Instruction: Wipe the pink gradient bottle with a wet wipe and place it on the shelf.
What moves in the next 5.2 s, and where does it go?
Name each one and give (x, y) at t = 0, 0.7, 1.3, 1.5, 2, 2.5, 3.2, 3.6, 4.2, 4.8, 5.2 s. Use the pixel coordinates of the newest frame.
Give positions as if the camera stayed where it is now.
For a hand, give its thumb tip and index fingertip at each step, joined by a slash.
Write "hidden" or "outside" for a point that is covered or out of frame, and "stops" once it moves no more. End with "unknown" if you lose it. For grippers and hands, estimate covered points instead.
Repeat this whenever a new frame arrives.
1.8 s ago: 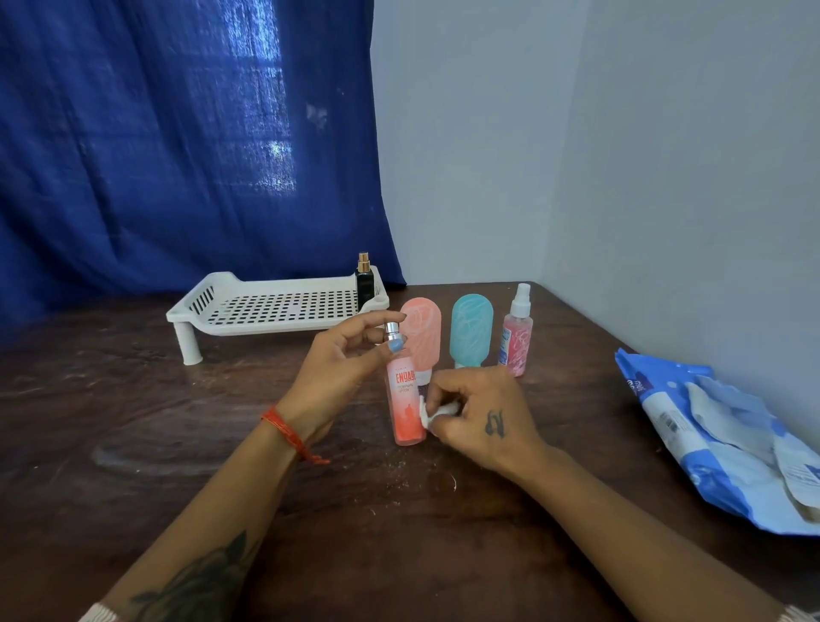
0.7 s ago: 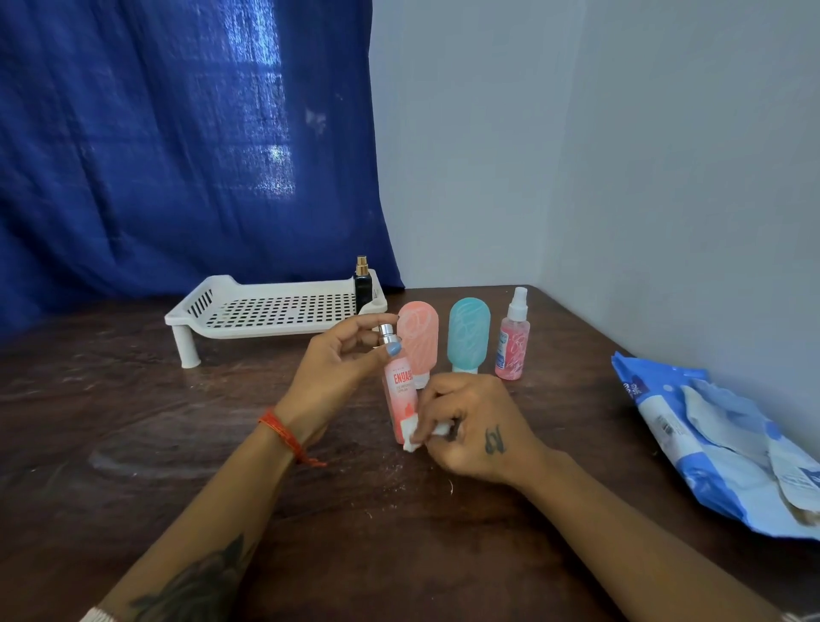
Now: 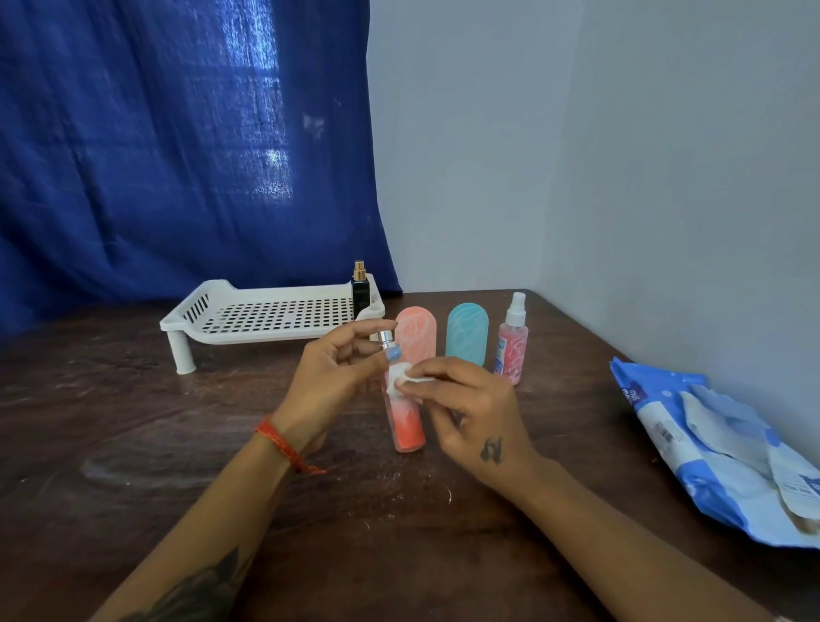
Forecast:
pink gradient bottle with silver nozzle: (402, 399) (399, 399) (397, 398) (396, 397) (401, 398) (393, 373) (405, 398) stops
white wet wipe: (404, 377) (426, 412) (415, 452) (426, 430) (428, 410) (431, 412) (401, 338) (407, 346) (387, 354) (431, 357) (431, 331)
left hand: (398, 350)/(400, 319) (398, 351)/(399, 320) (404, 366)/(399, 322) (402, 366)/(400, 320) (402, 367)/(402, 322) (386, 342)/(378, 304) (411, 370)/(407, 316) (414, 378)/(408, 317) (407, 380)/(403, 320) (420, 386)/(409, 323) (419, 385)/(410, 324)
right hand: (421, 389)/(402, 373) (422, 411)/(421, 410) (430, 456)/(415, 463) (437, 430)/(424, 439) (425, 408)/(421, 405) (430, 419)/(422, 399) (413, 366)/(403, 336) (433, 366)/(413, 358) (413, 359)/(400, 350) (446, 343)/(428, 356) (439, 330)/(435, 324)

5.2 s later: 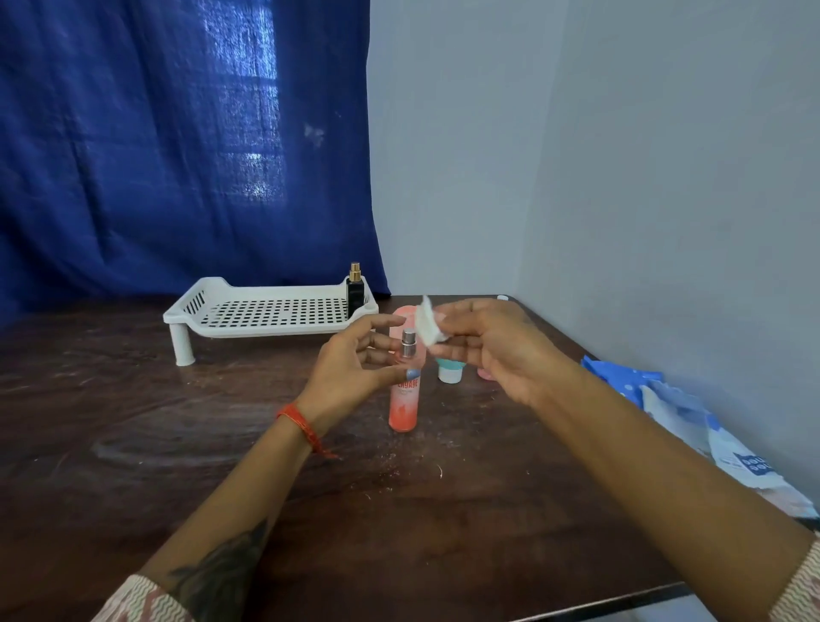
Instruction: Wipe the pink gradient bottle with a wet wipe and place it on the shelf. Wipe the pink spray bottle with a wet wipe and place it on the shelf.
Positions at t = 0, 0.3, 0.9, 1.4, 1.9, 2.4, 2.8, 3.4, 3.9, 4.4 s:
pink gradient bottle with silver nozzle: (406, 387) (406, 387) (401, 386) (401, 387) (347, 299) (328, 285) stops
white wet wipe: (428, 324) (442, 407) stops
pink spray bottle with white nozzle: (487, 373) (487, 373) (487, 373) (487, 373) (487, 373) (487, 373) (487, 373) (487, 373) (487, 373) (502, 337)
left hand: (415, 374)/(408, 319) (415, 376)/(407, 320) (412, 380)/(404, 318) (412, 386)/(402, 313) (343, 340)/(308, 289) (325, 336)/(294, 294) (324, 333)/(295, 292) (332, 331)/(307, 288) (369, 354)/(346, 294) (380, 379)/(363, 317)
right hand: (435, 323)/(432, 319) (447, 403)/(440, 391) (404, 380)/(386, 338) (403, 380)/(393, 352) (364, 289)/(349, 267) (338, 276)/(318, 266) (335, 281)/(313, 271) (341, 262)/(317, 238) (446, 273)/(437, 241) (504, 317)/(492, 301)

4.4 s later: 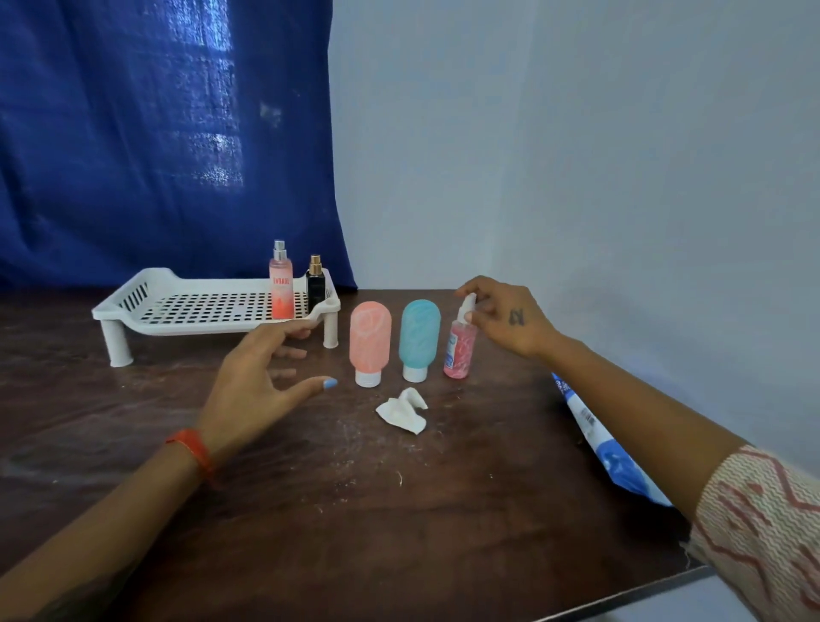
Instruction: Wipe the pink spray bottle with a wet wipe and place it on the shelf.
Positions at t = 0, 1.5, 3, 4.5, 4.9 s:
white wet wipe: (402, 410) (402, 410) (359, 388) (357, 376) (357, 374)
pink spray bottle with white nozzle: (461, 341) (330, 391) stops
left hand: (335, 383)/(319, 315) (345, 356)/(341, 313) (327, 346)/(332, 313) stops
right hand: (471, 314)/(458, 298) (366, 346)/(358, 316) (355, 389)/(353, 372) (353, 374)/(351, 355) (353, 371)/(349, 353)

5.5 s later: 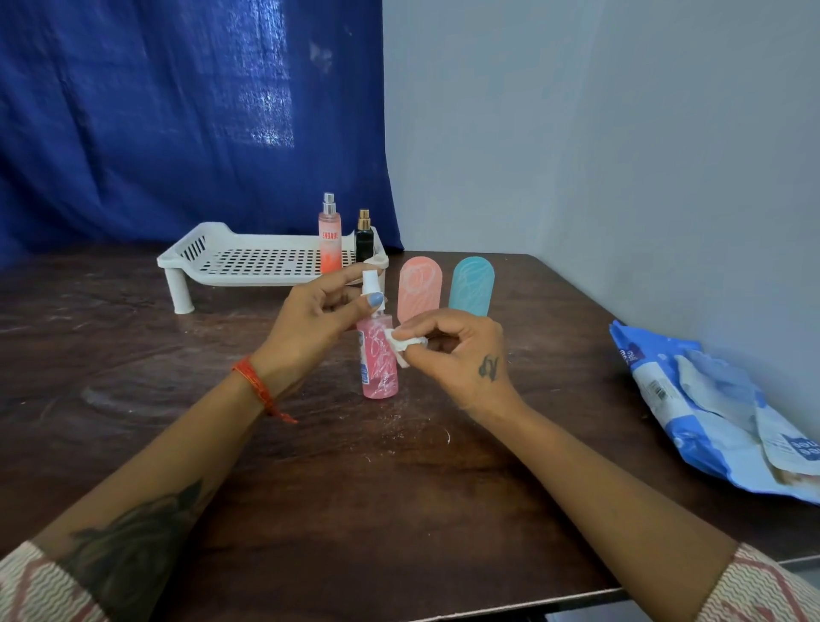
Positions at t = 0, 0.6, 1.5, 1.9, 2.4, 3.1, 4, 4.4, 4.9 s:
white wet wipe: (402, 345) (406, 328) (401, 332) (394, 342) (395, 347) (397, 325) (402, 334) (398, 347) (399, 350)
right hand: (398, 337)/(394, 324) (403, 324)/(401, 305) (399, 328)/(397, 312) (403, 337)/(395, 332) (405, 337)/(393, 336) (400, 317)/(389, 306) (389, 340)/(392, 313) (388, 345)/(386, 334) (390, 345)/(386, 338)

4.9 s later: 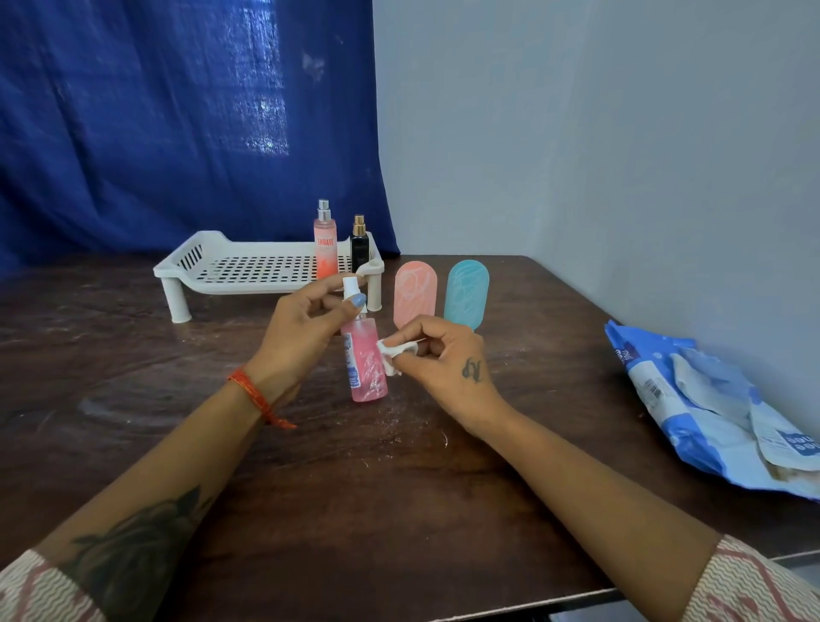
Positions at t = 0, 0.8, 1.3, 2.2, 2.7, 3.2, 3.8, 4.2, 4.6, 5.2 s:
white wet wipe: (395, 354) (390, 357) (387, 363) (376, 367) (379, 369) (381, 371) (389, 368) (390, 374) (382, 380) (380, 380)
right hand: (386, 349)/(382, 342) (381, 359)/(379, 349) (377, 356)/(379, 347) (368, 362)/(373, 352) (369, 366)/(375, 355) (375, 368)/(375, 357) (382, 369)/(379, 360) (382, 375)/(379, 363) (374, 375)/(374, 367) (372, 372)/(375, 365)

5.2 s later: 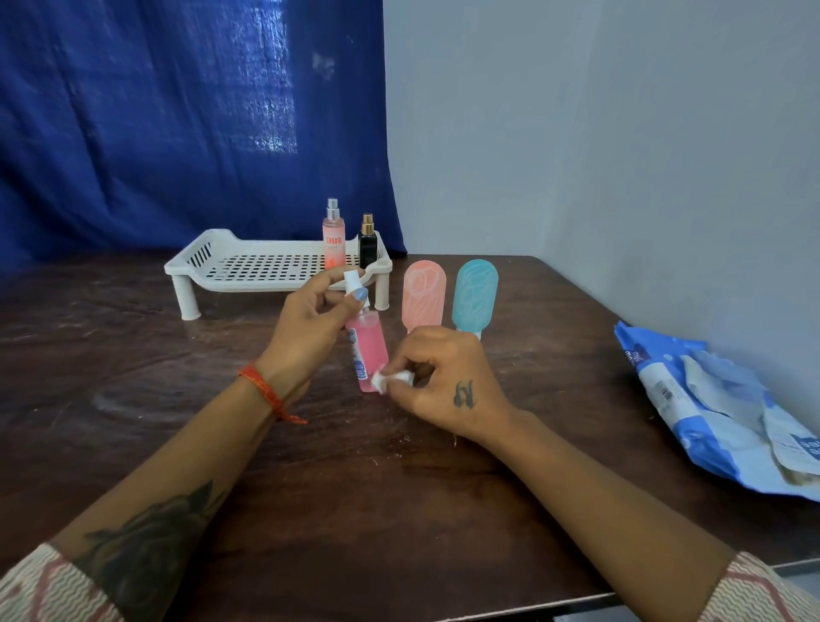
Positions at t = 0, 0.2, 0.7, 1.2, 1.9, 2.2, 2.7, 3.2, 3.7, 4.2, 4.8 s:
white wet wipe: (388, 380) (373, 357) (407, 366) (391, 393) (405, 360) (410, 345) (402, 317) (410, 312) (401, 320) (399, 325) (407, 347)
left hand: (364, 286)/(365, 261) (369, 285)/(368, 259) (364, 286)/(361, 257) (363, 287)/(362, 263) (362, 290)/(362, 261) (367, 294)/(369, 264) (378, 296)/(383, 256) (384, 300)/(393, 261) (375, 298)/(391, 263) (387, 301)/(395, 261) (376, 297)/(378, 258)
right hand: (381, 371)/(383, 364) (373, 359)/(371, 340) (405, 363)/(395, 360) (394, 392)/(380, 387) (402, 358)/(396, 350) (407, 350)/(404, 342) (409, 315)/(401, 305) (406, 310)/(407, 292) (398, 315)/(392, 300) (392, 323)/(394, 308) (396, 353)/(397, 341)

